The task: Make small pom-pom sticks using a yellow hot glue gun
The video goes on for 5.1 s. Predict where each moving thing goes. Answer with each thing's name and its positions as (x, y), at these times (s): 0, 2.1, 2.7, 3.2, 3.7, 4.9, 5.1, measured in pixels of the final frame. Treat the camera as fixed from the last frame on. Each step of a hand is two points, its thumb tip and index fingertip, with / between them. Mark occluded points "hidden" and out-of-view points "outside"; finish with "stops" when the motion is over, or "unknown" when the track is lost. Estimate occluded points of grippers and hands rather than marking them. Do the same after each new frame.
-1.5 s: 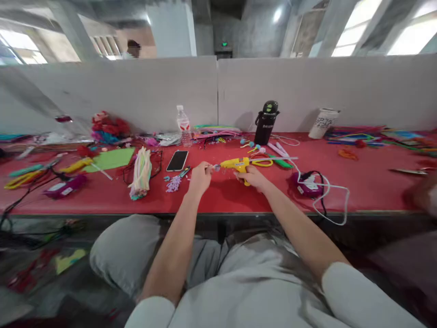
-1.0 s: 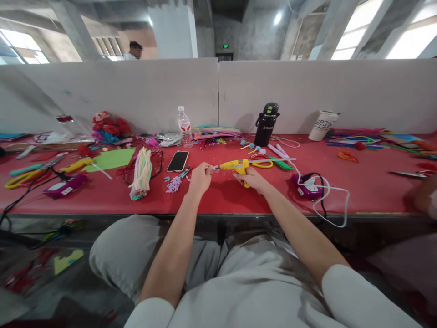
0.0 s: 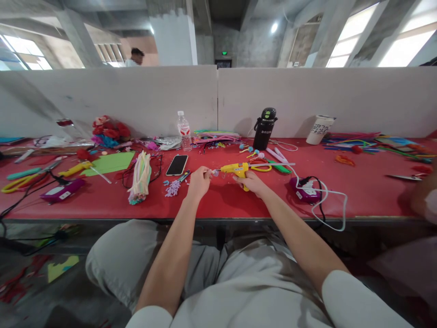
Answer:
yellow hot glue gun: (238, 170) (250, 171) stops
small stick with lilac pom-pom: (214, 172) (212, 157) (220, 166) (222, 169) (223, 169) (221, 172) (221, 172)
left hand: (211, 171)/(212, 174) (208, 159)/(209, 161) (215, 167)/(216, 168) (218, 168)/(218, 170) (219, 169)/(220, 171) (218, 172)/(220, 173) (218, 173)/(220, 174)
right hand: (233, 178)/(239, 184) (196, 185)/(201, 188) (220, 175)/(223, 180) (223, 172)/(226, 178) (225, 172)/(229, 178) (225, 172)/(225, 174) (225, 172)/(225, 175)

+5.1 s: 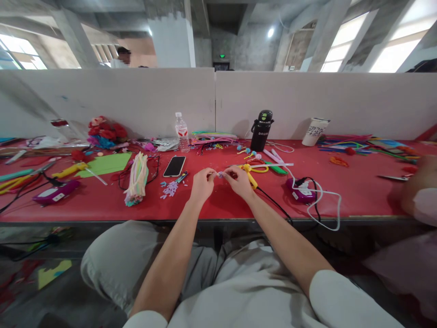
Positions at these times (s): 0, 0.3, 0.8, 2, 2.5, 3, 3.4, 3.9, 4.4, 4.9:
yellow hot glue gun: (249, 172) (249, 172) (249, 172) (249, 172) (243, 171) (237, 171) (237, 172) (236, 172) (237, 172) (243, 171)
small stick with lilac pom-pom: (218, 173) (218, 174) (218, 173) (214, 171) (214, 171) (213, 172) (214, 172) (214, 173) (214, 173) (210, 171)
left hand: (215, 174)/(218, 175) (214, 174)/(217, 175) (213, 173)/(216, 173) (211, 172)/(212, 172) (210, 170)/(211, 174) (209, 171)/(210, 174) (210, 172)/(211, 174) (211, 172)/(212, 175) (210, 172)/(212, 175) (205, 170)/(207, 171)
right hand: (223, 173)/(223, 176) (223, 173)/(223, 175) (221, 175)/(224, 176) (231, 173)/(239, 184) (240, 178)/(245, 178) (235, 178)/(236, 183) (234, 179)/(237, 183) (233, 180)/(238, 184) (234, 179)/(238, 183) (239, 179)/(243, 179)

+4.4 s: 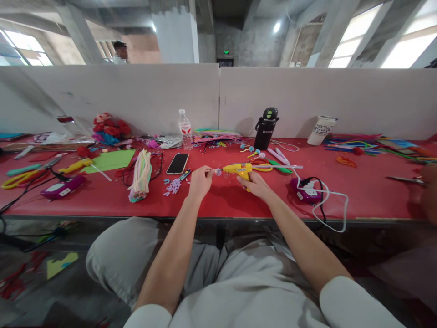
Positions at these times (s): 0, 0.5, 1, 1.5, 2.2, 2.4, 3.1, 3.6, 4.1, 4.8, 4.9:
yellow hot glue gun: (241, 170) (247, 170) (253, 173) stops
small stick with lilac pom-pom: (217, 171) (213, 169) (200, 165) (189, 162) (187, 162) (187, 162) (204, 174) (205, 176) (206, 175) (204, 172) (204, 171)
left hand: (214, 170)/(215, 173) (209, 168)/(210, 169) (197, 161)/(191, 156) (186, 157)/(184, 147) (187, 156)/(186, 155) (187, 155)/(187, 159) (208, 168)/(204, 173) (208, 169)/(205, 174) (209, 168)/(205, 173) (205, 164)/(204, 169) (204, 163)/(203, 169)
right hand: (237, 178)/(242, 182) (242, 177)/(246, 178) (259, 181)/(263, 175) (184, 186)/(182, 187) (178, 181)/(178, 183) (182, 181)/(182, 183) (210, 168)/(212, 172) (210, 169)/(210, 171) (211, 169)/(212, 172) stops

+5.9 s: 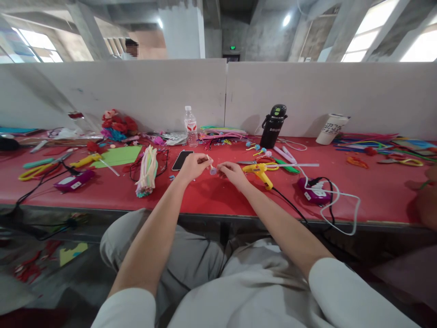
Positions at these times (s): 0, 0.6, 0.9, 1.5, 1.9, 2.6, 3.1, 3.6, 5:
yellow hot glue gun: (260, 170) (260, 170) (260, 170) (260, 170) (260, 170) (249, 166) (238, 171) (238, 171) (253, 171)
small stick with lilac pom-pom: (212, 169) (214, 169) (214, 169) (213, 169) (210, 167) (212, 169) (213, 170) (213, 170) (202, 165)
left hand: (213, 162)/(211, 166) (214, 162)/(212, 166) (214, 162)/(212, 167) (213, 161)/(212, 167) (210, 160)/(208, 165) (212, 161)/(210, 166) (213, 162)/(211, 167) (214, 162)/(212, 167) (203, 157)/(201, 161)
right hand: (218, 166)/(218, 170) (216, 169)/(222, 170) (218, 167)/(221, 170) (216, 169)/(222, 171) (234, 170)/(238, 180) (242, 174)/(243, 172) (232, 178)/(234, 182) (232, 179)/(229, 177) (255, 183)/(262, 179)

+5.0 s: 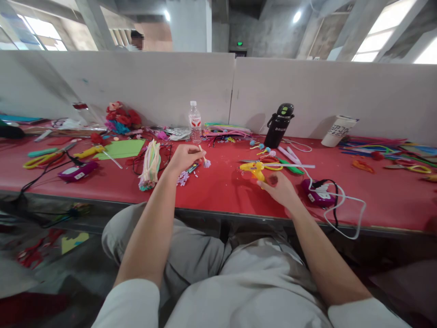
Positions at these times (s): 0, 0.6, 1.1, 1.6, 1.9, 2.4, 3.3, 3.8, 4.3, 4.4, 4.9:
small stick with lilac pom-pom: (206, 161) (198, 156) (197, 157) (212, 169) (217, 172) (216, 173) (219, 171) (219, 172) (214, 170) stops
left hand: (207, 153)/(205, 157) (199, 147)/(197, 152) (198, 148)/(196, 153) (214, 161)/(211, 168) (219, 166)/(216, 170) (219, 166)/(215, 170) (221, 163)/(219, 168) (220, 164)/(219, 169) (216, 161)/(213, 168) stops
right hand: (259, 182)/(266, 179) (185, 180)/(182, 180) (186, 179)/(186, 181) (217, 163)/(219, 167) (219, 162)/(220, 167) (221, 164)/(221, 168) (222, 164)/(222, 167) (223, 165)/(223, 167) (223, 172)/(220, 173) (222, 173)/(219, 174) (222, 174)/(218, 177)

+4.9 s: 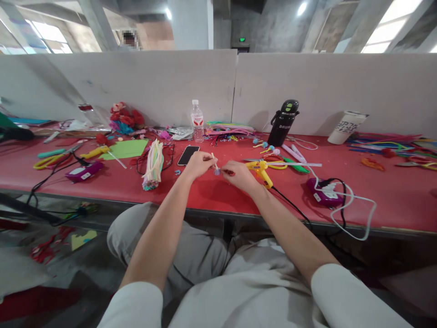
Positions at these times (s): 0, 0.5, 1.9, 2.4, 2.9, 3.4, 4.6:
yellow hot glue gun: (262, 169) (262, 169) (262, 169) (262, 169) (253, 166) (238, 167) (239, 167)
left hand: (218, 160)/(216, 166) (221, 154)/(219, 160) (222, 158)/(221, 160) (215, 153)/(213, 157) (212, 156)/(213, 154) (214, 158)/(214, 159) (213, 158)/(211, 155)
right hand: (224, 173)/(220, 176) (225, 162)/(229, 166) (225, 165)/(231, 168) (245, 177)/(256, 188) (247, 175)/(251, 172) (231, 173)/(234, 180) (232, 174)/(232, 177)

